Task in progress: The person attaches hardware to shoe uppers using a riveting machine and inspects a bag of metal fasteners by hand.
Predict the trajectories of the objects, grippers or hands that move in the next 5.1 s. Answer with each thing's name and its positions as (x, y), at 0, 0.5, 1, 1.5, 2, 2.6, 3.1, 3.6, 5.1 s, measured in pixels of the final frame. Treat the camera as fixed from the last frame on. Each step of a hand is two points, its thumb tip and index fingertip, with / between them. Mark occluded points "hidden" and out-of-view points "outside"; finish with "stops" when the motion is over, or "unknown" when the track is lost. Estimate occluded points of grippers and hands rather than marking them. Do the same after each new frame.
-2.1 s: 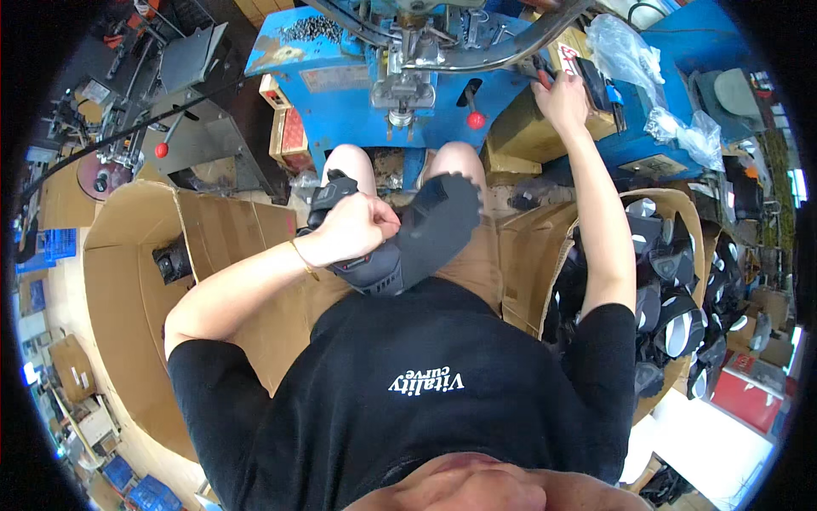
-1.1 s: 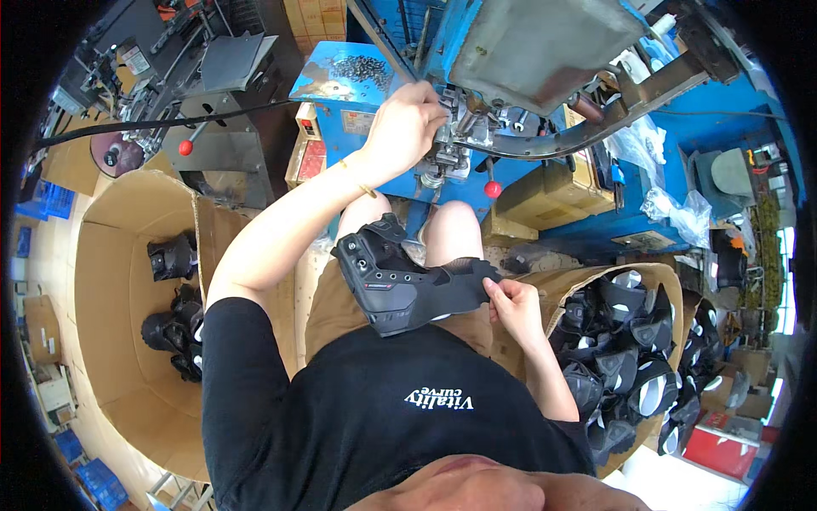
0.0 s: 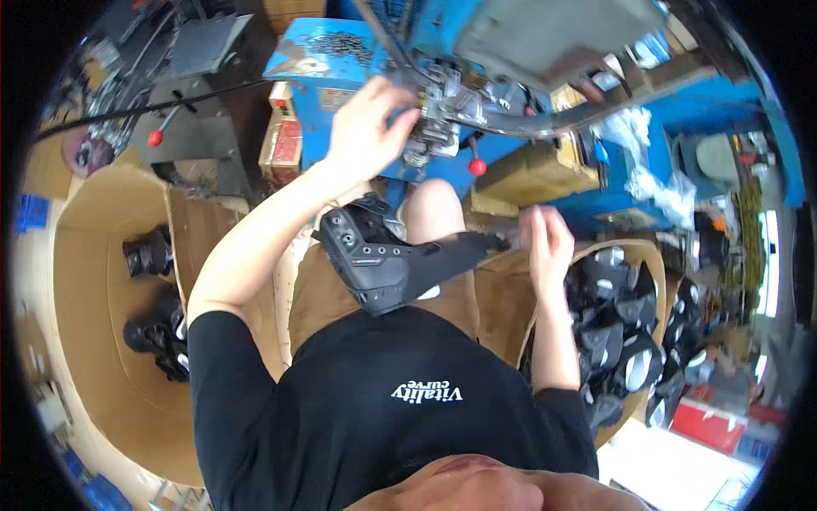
thin metal rod: hidden hidden hidden (513, 180) (494, 183) (475, 176) (476, 176) (479, 173) (573, 129)
left hand: (414, 114)/(411, 104) (361, 133)/(364, 126) (377, 122)/(379, 115) (435, 101)/(439, 86) (438, 100)/(440, 91) (436, 98)/(437, 86) (433, 96)/(435, 84) (434, 113)/(441, 101) (423, 120)/(424, 111)
right hand: (534, 213)/(527, 222) (541, 93)/(539, 95) (572, 149)/(571, 151) (533, 235)/(529, 218) (498, 210)/(501, 193) (486, 205)/(488, 176) (482, 193)/(479, 168) (490, 206)/(482, 187) (567, 142)/(569, 141)

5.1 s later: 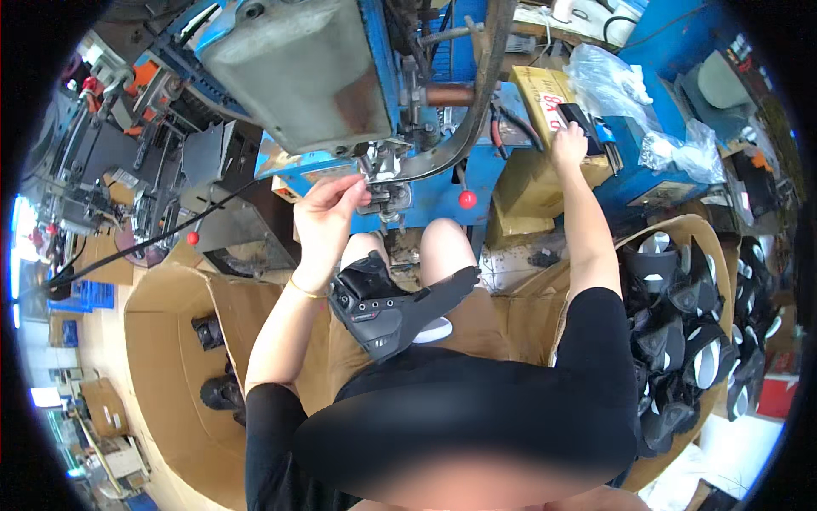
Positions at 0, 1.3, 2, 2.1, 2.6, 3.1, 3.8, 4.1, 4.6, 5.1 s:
black shoe upper: (389, 310) (396, 317) (383, 230) (383, 227) (385, 222) (389, 226) (386, 288) (358, 310) (381, 346) (384, 343)
left hand: (362, 188)/(362, 178) (377, 301)/(373, 295) (368, 193)/(363, 191) (368, 185)/(362, 185) (366, 175)/(355, 167) (353, 172)/(344, 170) (373, 249)/(370, 278) (362, 324)/(361, 310) (364, 372)/(354, 346) (360, 376)/(349, 340)
right hand: (561, 135)/(564, 132) (420, 315)/(420, 333) (424, 210)/(425, 203) (420, 203)/(421, 199) (421, 197)/(412, 199) (422, 196)/(411, 204) (391, 341)/(387, 320) (385, 352)/(359, 332) (419, 341)/(410, 312) (422, 324)/(419, 313)

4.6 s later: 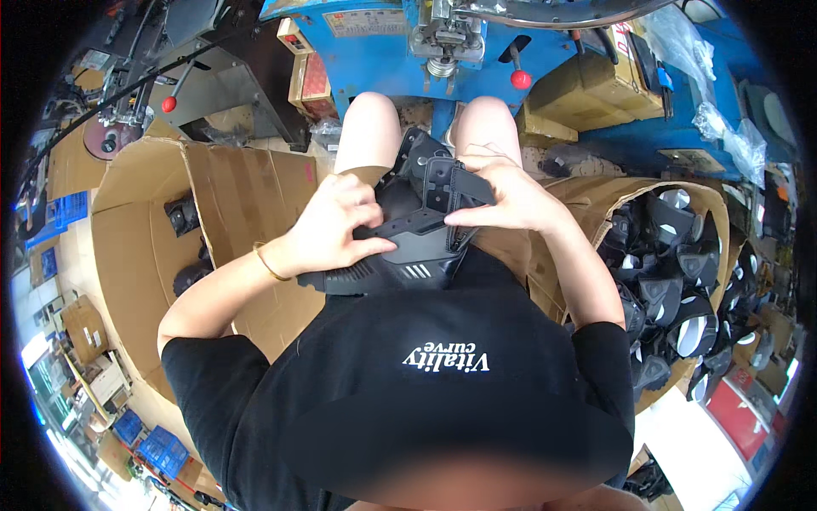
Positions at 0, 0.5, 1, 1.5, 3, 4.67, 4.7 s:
black shoe upper: (408, 224) (420, 219) (473, 95) (466, 84) (466, 82) (445, 85) (445, 86)
left hand: (382, 255)/(372, 220) (381, 260)/(373, 212) (413, 77)/(408, 32) (448, 44)/(417, 22) (420, 47)/(390, 14) (431, 42)/(414, 40) (431, 42)/(414, 40)
right hand: (458, 223)/(450, 187) (472, 203)/(470, 189) (545, 70)/(543, 61) (538, 56)/(536, 52) (531, 50)/(525, 45) (507, 40)/(500, 38) (509, 38)/(502, 36)

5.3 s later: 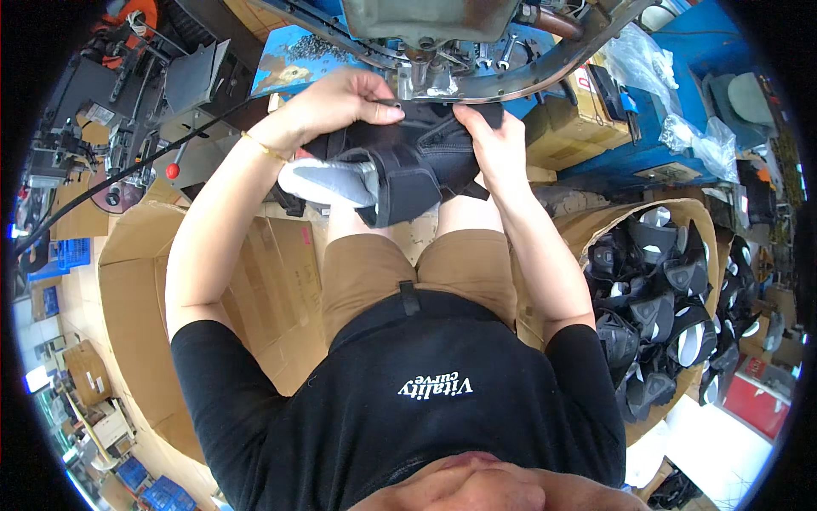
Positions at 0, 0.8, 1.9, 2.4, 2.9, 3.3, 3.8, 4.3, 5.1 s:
black shoe upper: (408, 160) (403, 161) (394, 166) (395, 168) (386, 196) (385, 177) (354, 204) (176, 350) hidden
left hand: (400, 117)/(394, 116) (397, 113)/(388, 111) (388, 113)/(383, 119) (392, 108)/(387, 118) (404, 133)/(395, 150) (406, 100)/(406, 114) (378, 138)/(380, 151) (164, 252)/(158, 255) (350, 161)/(350, 159)
right hand: (458, 110)/(457, 106) (468, 98)/(456, 97) (439, 101)/(439, 99) (440, 104)/(436, 103) (430, 143)/(420, 140) (434, 116)/(425, 120) (405, 143)/(399, 135) (451, 224)/(441, 214) (615, 344)/(620, 342)

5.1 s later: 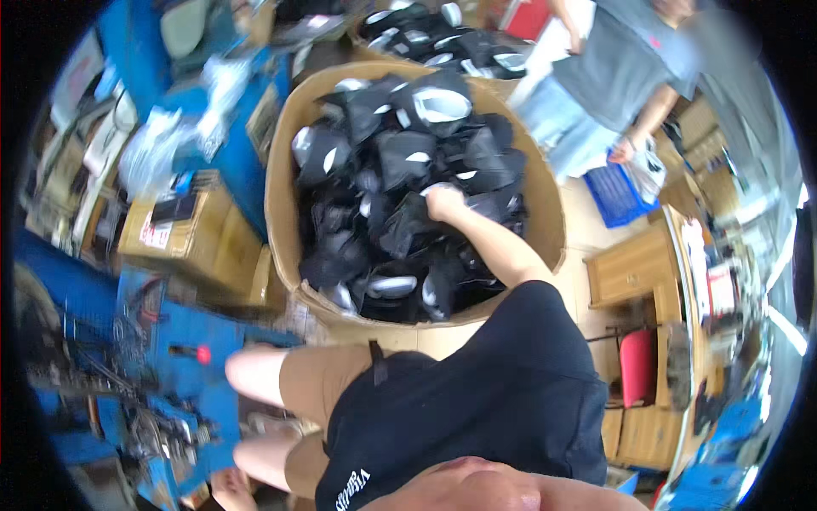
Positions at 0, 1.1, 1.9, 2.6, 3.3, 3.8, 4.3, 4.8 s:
black shoe upper: (408, 224) (290, 430) (282, 419) (281, 419) (283, 427) (289, 429) (310, 445) (281, 427)
left hand: (223, 464)/(222, 463) (296, 427)/(294, 437) (292, 430)/(284, 428) (294, 432)/(287, 433) (292, 434)/(285, 433) (288, 423)/(286, 429) (278, 429)/(261, 426) (278, 436)/(267, 427)
right hand: (433, 208)/(434, 200) (317, 425)/(327, 428) (316, 430)/(322, 431) (320, 433)/(322, 432) (321, 436)/(323, 437) (313, 409)/(304, 420) (248, 489)/(205, 464) (261, 464)/(233, 434)

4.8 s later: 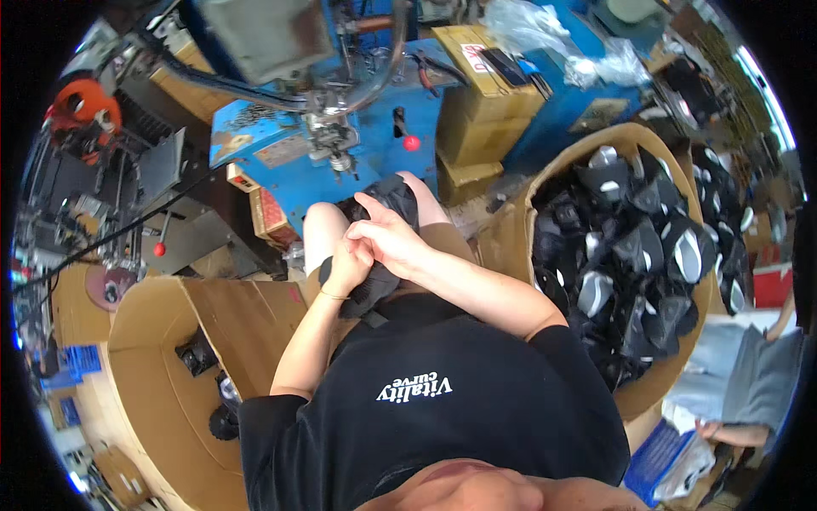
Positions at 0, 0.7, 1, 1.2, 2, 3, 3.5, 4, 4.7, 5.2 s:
black shoe upper: (380, 243) (395, 228) (395, 220) (390, 225) (383, 268) (375, 247) (374, 245) (366, 257) (404, 236) (353, 277)
left hand: (369, 242)/(374, 229) (382, 248)/(378, 243) (380, 243)/(375, 240) (378, 245)/(373, 241) (383, 243)/(376, 242) (368, 240)/(363, 244) (360, 241)/(357, 244) (358, 252)/(348, 249) (397, 237)/(390, 229) (378, 274)/(360, 263)
right hand: (353, 231)/(358, 195) (372, 260)/(386, 214) (373, 258)/(388, 212) (376, 256)/(393, 209) (333, 210)/(328, 154) (450, 241)/(444, 245) (474, 253)/(485, 244) (453, 224)/(455, 225) (433, 215)/(437, 223) (241, 249)/(251, 248)

